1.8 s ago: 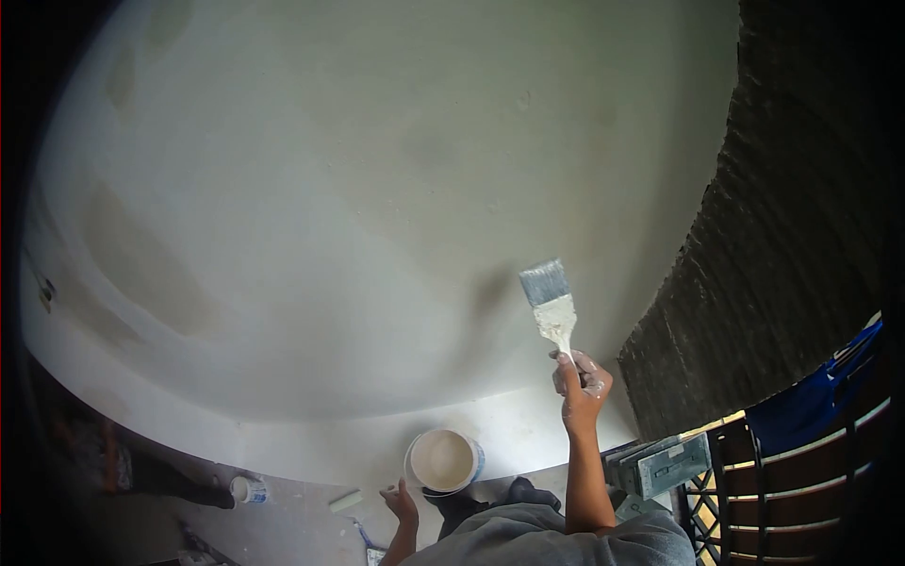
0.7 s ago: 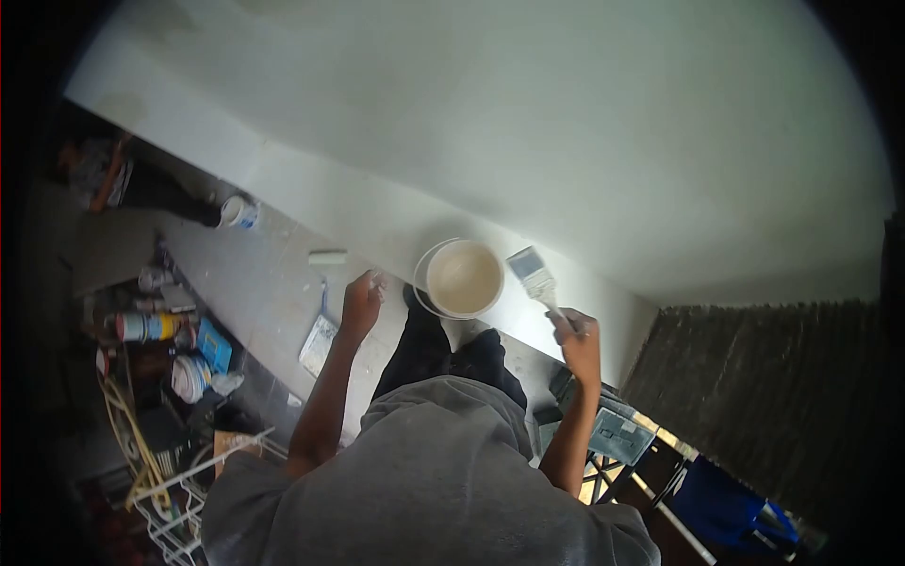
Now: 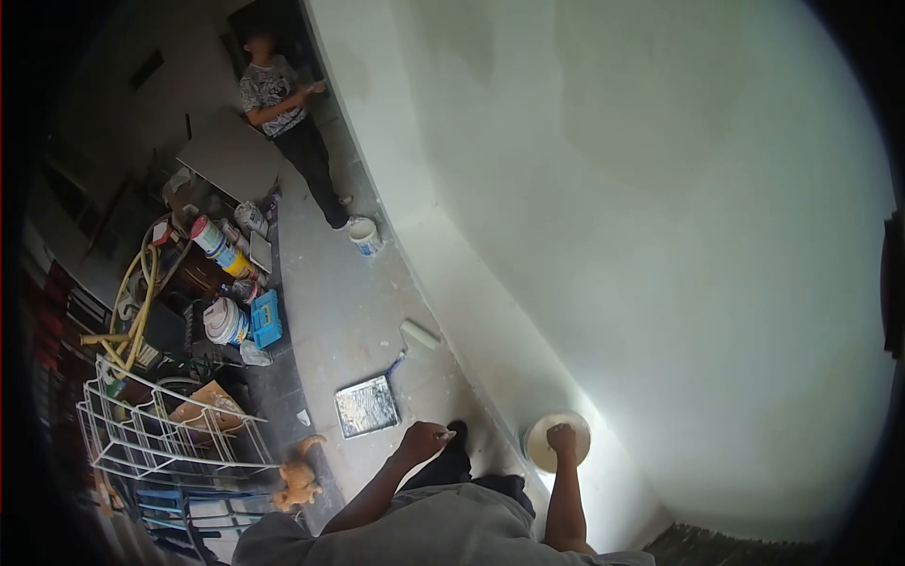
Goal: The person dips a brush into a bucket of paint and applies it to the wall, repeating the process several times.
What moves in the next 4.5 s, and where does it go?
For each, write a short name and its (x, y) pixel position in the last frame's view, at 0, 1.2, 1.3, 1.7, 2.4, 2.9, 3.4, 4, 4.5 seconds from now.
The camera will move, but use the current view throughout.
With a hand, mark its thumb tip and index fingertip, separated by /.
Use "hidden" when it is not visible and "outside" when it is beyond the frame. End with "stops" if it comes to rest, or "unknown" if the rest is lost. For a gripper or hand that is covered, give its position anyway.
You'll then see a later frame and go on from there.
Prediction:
left hand: (454, 435)/(443, 439) (425, 373)/(422, 371) (421, 376)/(416, 374) (415, 373)/(407, 375) (421, 395)/(423, 401) (428, 488)/(430, 488) (407, 515)/(409, 515) (320, 509)/(324, 508) (316, 502)/(322, 504)
right hand: (551, 431)/(554, 429) (508, 374)/(511, 377) (492, 374)/(497, 380) (447, 374)/(450, 377) (431, 420)/(435, 419) (496, 545)/(497, 544) (484, 541)/(491, 540) (338, 533)/(340, 532) (286, 536)/(289, 531)

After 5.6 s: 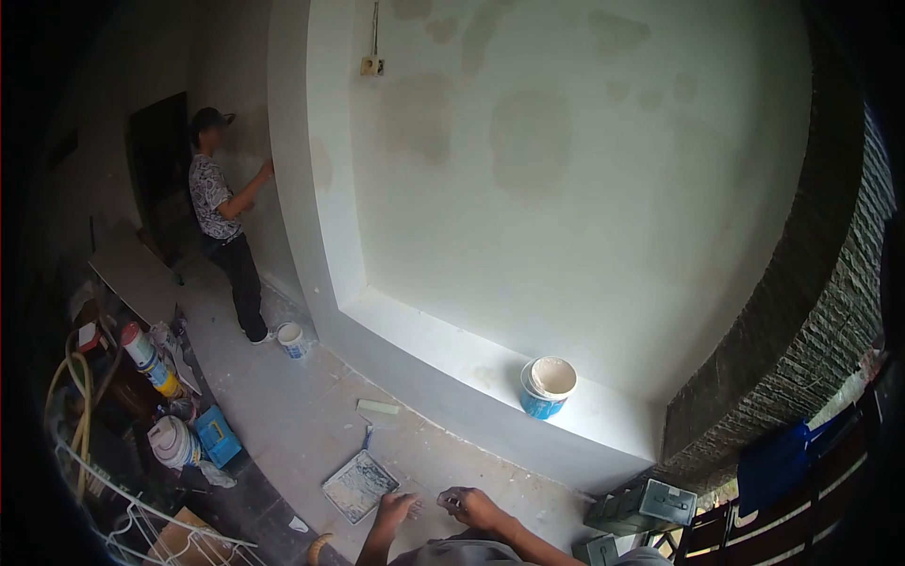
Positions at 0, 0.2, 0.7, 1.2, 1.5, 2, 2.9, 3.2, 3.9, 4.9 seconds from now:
left hand: (415, 497)/(420, 502) (422, 502)/(427, 506) (411, 503)/(417, 508) (413, 505)/(424, 507) (416, 494)/(426, 492) (452, 481)/(456, 479) (481, 471)/(483, 468) (431, 475)/(434, 470) (518, 394)/(522, 389) (539, 327)/(539, 327)
right hand: (445, 506)/(441, 498) (450, 502)/(447, 495) (437, 516)/(434, 512) (434, 508)/(429, 500) (440, 508)/(432, 493) (472, 504)/(460, 485) (505, 486)/(488, 473) (461, 479)/(441, 473) (548, 389)/(528, 392) (561, 330)/(542, 334)

